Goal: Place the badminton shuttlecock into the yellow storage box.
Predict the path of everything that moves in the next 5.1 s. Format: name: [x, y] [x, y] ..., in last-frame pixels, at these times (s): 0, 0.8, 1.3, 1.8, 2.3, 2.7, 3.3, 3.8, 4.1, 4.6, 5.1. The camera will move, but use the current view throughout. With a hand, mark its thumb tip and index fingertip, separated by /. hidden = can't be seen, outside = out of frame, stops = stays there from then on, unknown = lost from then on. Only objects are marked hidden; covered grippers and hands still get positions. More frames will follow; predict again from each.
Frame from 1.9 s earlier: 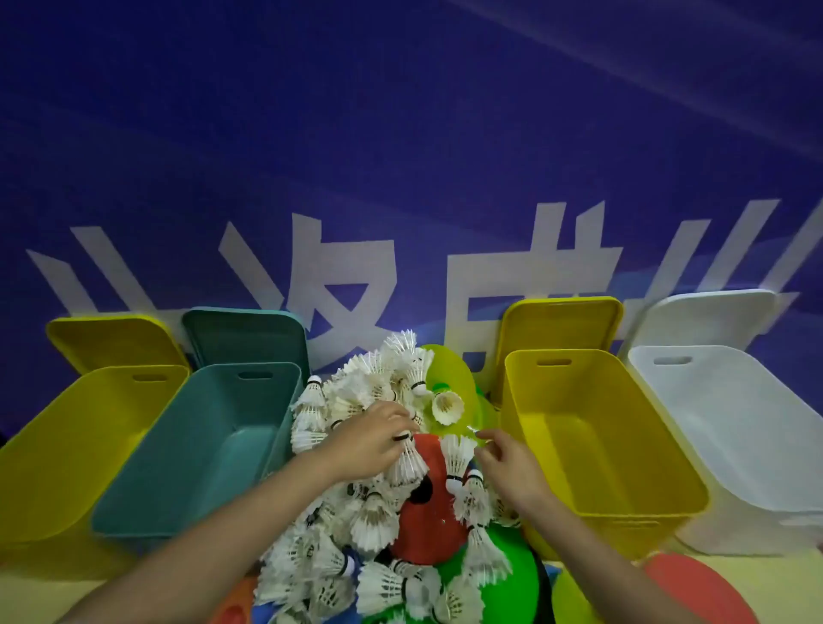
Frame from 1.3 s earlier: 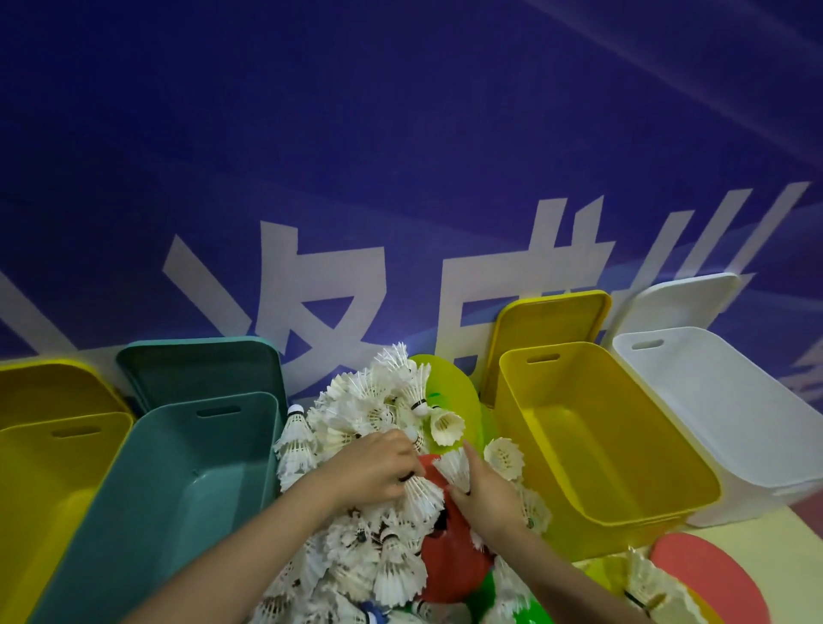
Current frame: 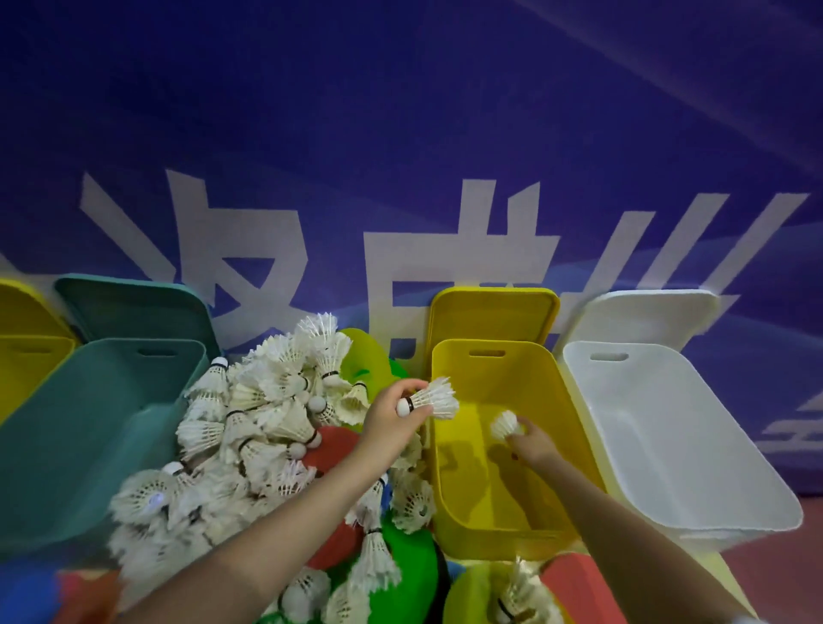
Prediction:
white shuttlecock: [505, 426] [498, 445] stops
white shuttlecock: [431, 400] [474, 396] [469, 427] [451, 426] stops
white shuttlecock: [368, 504] [368, 504] [368, 504] [368, 504] [368, 504] [364, 506] [348, 457] [432, 400] [482, 411] [484, 432] [484, 460]
white shuttlecock: hidden hidden hidden hidden [295, 492] [293, 491] [277, 457] [333, 400] [377, 403] [409, 394] [457, 389]
left hand: [431, 404]/[431, 385] [463, 402]/[461, 389] [459, 428]/[451, 415] [437, 386]/[444, 366] [291, 465]/[308, 454] [299, 504]/[288, 449] [290, 463]/[287, 422] [347, 406]/[346, 378] [388, 407]/[389, 382] [421, 402]/[404, 366] [467, 392]/[451, 360]
right hand: [510, 438]/[514, 422] [531, 388]/[531, 362] [569, 397]/[564, 376] [526, 398]/[523, 373] [365, 473]/[360, 451] [382, 523]/[369, 481] [333, 476]/[346, 457] [424, 416]/[436, 391] [478, 426]/[487, 404] [481, 442]/[488, 426] [494, 416]/[496, 392]

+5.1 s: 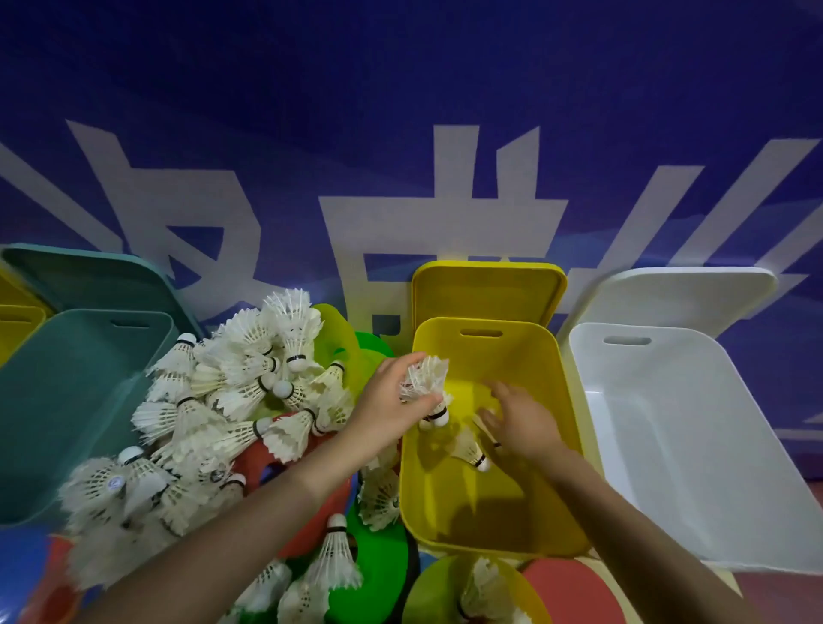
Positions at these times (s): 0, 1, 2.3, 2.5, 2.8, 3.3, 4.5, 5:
white shuttlecock: [427, 386] [455, 420] stops
white shuttlecock: hidden hidden [258, 453] [258, 453] [253, 435] [248, 427] [443, 457] [461, 473]
white shuttlecock: hidden hidden [164, 429] [164, 429] [171, 427] [160, 391] [336, 432] [416, 402]
left hand: [439, 390]/[426, 349] [471, 392]/[469, 367] [174, 440]/[207, 396] [184, 438]/[214, 395] [189, 444]/[216, 398] [173, 395]/[185, 364] [335, 434]/[333, 392] [412, 405]/[405, 363]
right hand: [480, 409]/[486, 380] [566, 382]/[566, 363] [297, 444]/[280, 413] [298, 467]/[291, 417] [253, 450]/[287, 402] [248, 443]/[268, 386] [439, 469]/[444, 431] [529, 393]/[535, 362]

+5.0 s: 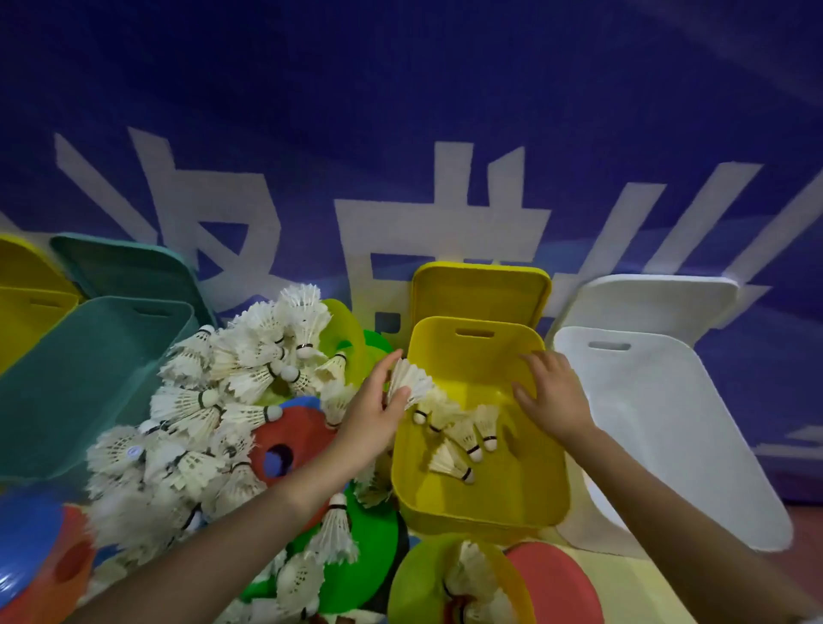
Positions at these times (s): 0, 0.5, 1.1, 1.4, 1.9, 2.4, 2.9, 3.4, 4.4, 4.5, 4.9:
white shuttlecock: [410, 381] [477, 375] [478, 394] stops
white shuttlecock: [337, 401] [337, 401] [337, 401] [337, 401] [337, 401] [335, 408] [337, 419] [351, 394] [490, 446] [488, 450] [486, 463]
white shuttlecock: [251, 417] [251, 417] [251, 417] [251, 417] [253, 418] [255, 418] [264, 417] [257, 376] [415, 377] [416, 375] [408, 378]
left hand: [407, 385]/[403, 348] [472, 377]/[471, 349] [471, 392]/[472, 367] [474, 360]/[477, 338] [281, 365]/[298, 347] [240, 405]/[255, 391] [263, 418]/[274, 403] [252, 383]/[266, 357] [403, 383]/[406, 365] [411, 384]/[410, 365] [407, 380]/[398, 360]
right hand: [515, 385]/[522, 358] [549, 393]/[559, 365] [550, 389]/[557, 368] [551, 391]/[563, 370] [401, 381]/[409, 353] [319, 419]/[335, 371] [324, 420]/[333, 378] [330, 402]/[355, 358] [479, 452]/[496, 421] [478, 458]/[494, 426] [471, 454]/[480, 425]

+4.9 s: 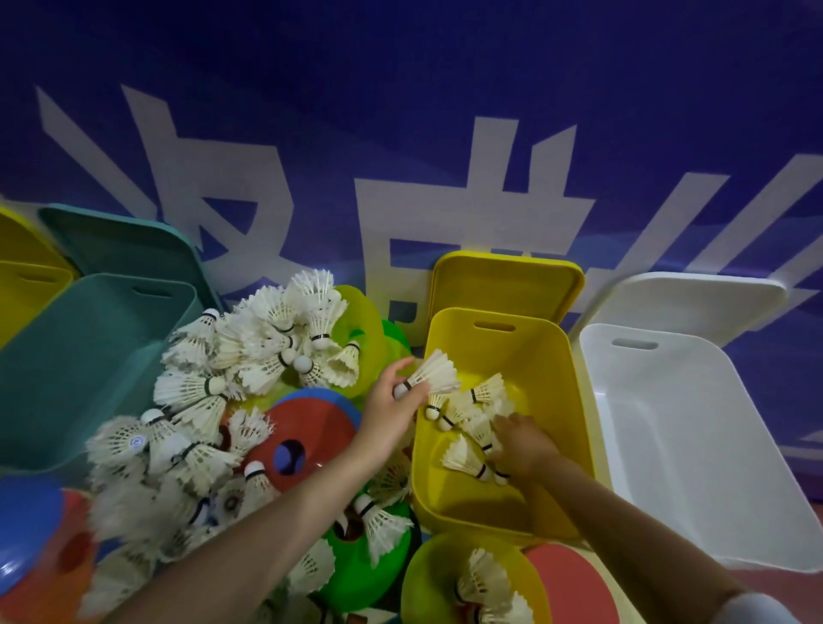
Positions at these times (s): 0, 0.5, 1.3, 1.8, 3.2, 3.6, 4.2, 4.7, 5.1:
white shuttlecock: [500, 461] [520, 461] stops
white shuttlecock: [430, 376] [476, 388] [449, 472] [470, 454] hidden hidden hidden hidden hidden
white shuttlecock: hidden hidden hidden hidden outside outside outside [272, 618] [234, 577]
white shuttlecock: hidden hidden hidden hidden outside outside outside [303, 621] [324, 590]
left hand: [428, 379]/[419, 357] [468, 387]/[468, 372] [453, 440]/[456, 429] [492, 405]/[497, 387] outside/[263, 606] outside/[259, 613] [246, 591]/[264, 582] outside/[284, 578] [250, 590]/[240, 569]
right hand: [486, 452]/[496, 421] [572, 393]/[579, 371] [580, 393]/[575, 378] [582, 394]/[588, 376] outside outside outside/[300, 604] outside/[305, 587] [309, 608]/[313, 550]

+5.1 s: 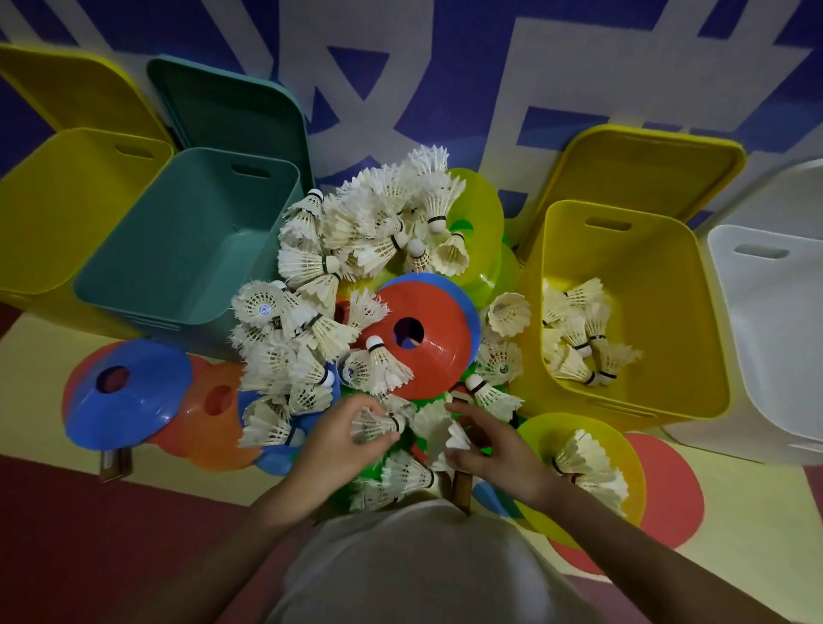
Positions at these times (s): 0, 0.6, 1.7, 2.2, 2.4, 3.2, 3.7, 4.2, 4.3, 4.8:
white shuttlecock: [375, 425] [547, 281] [568, 278] [562, 284] stops
white shuttlecock: [457, 441] [667, 301] [630, 279] [615, 283] [613, 279] [622, 294] stops
white shuttlecock: hidden hidden hidden hidden hidden hidden [369, 511] [378, 510] [375, 511] [345, 492]
white shuttlecock: hidden hidden hidden hidden hidden hidden [409, 484] [409, 480] [410, 478] [422, 451]
left hand: [396, 433]/[386, 416] [570, 291]/[560, 267] [585, 276]/[592, 244] [551, 249]/[557, 230] [515, 260]/[523, 240] [381, 396]/[391, 378] [391, 514]/[369, 478] [377, 516]/[376, 498] [376, 516]/[376, 499] [343, 495]/[343, 475]
right hand: [446, 453]/[443, 409] [673, 291]/[699, 262] [645, 278]/[651, 271] [621, 286]/[629, 282] [608, 285]/[634, 269] [438, 415]/[423, 398] [426, 505]/[407, 463] [415, 501]/[405, 459] [418, 497]/[408, 455] [425, 472]/[420, 438]

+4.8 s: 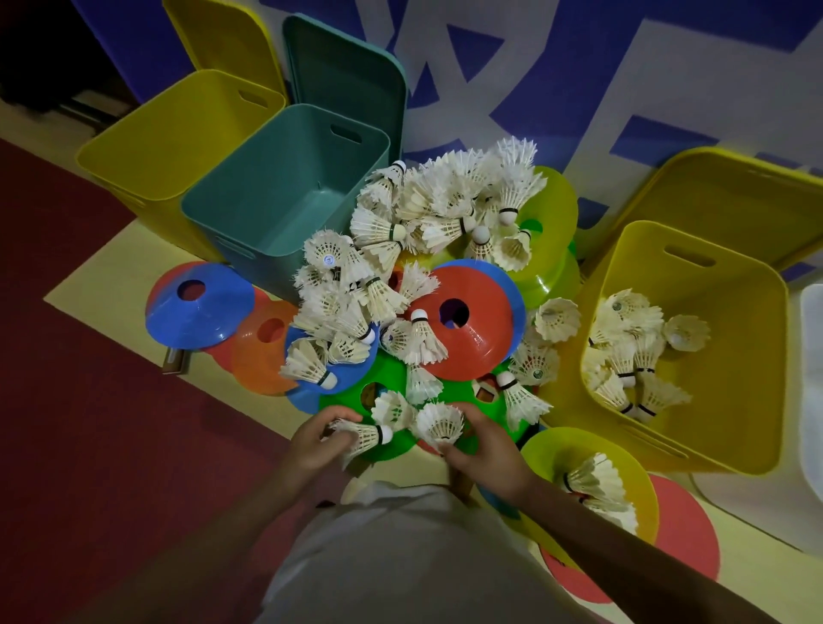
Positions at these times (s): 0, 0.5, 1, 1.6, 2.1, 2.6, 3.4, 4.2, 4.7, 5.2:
white shuttlecock: [361, 436] [446, 337] [703, 268] [642, 392] [647, 412] [647, 412] hidden hidden hidden hidden
white shuttlecock: [440, 425] [511, 351] [747, 318] [767, 372] [717, 381] [630, 393] hidden hidden hidden hidden
white shuttlecock: hidden [399, 438] [399, 438] [399, 438] [399, 438] [399, 438] [399, 438] [406, 434] [396, 443] [394, 396]
white shuttlecock: hidden [439, 451] [439, 451] [439, 451] [439, 451] [439, 451] [439, 451] [428, 446] [421, 441] [458, 403]
left hand: [359, 440]/[363, 424] [436, 340]/[441, 326] [652, 275]/[659, 260] [623, 390]/[627, 379] [620, 310]/[639, 284] [605, 296]/[611, 266] [546, 305]/[565, 288] [412, 449]/[422, 404] [395, 456]/[404, 426] [398, 402]/[413, 382]
right hand: [437, 444]/[440, 412] [504, 370]/[516, 334] [738, 326]/[760, 301] [767, 369]/[762, 367] [713, 380]/[718, 368] [630, 407]/[642, 403] [576, 324]/[572, 305] [418, 471]/[432, 415] [428, 448]/[434, 418] [458, 420]/[474, 380]

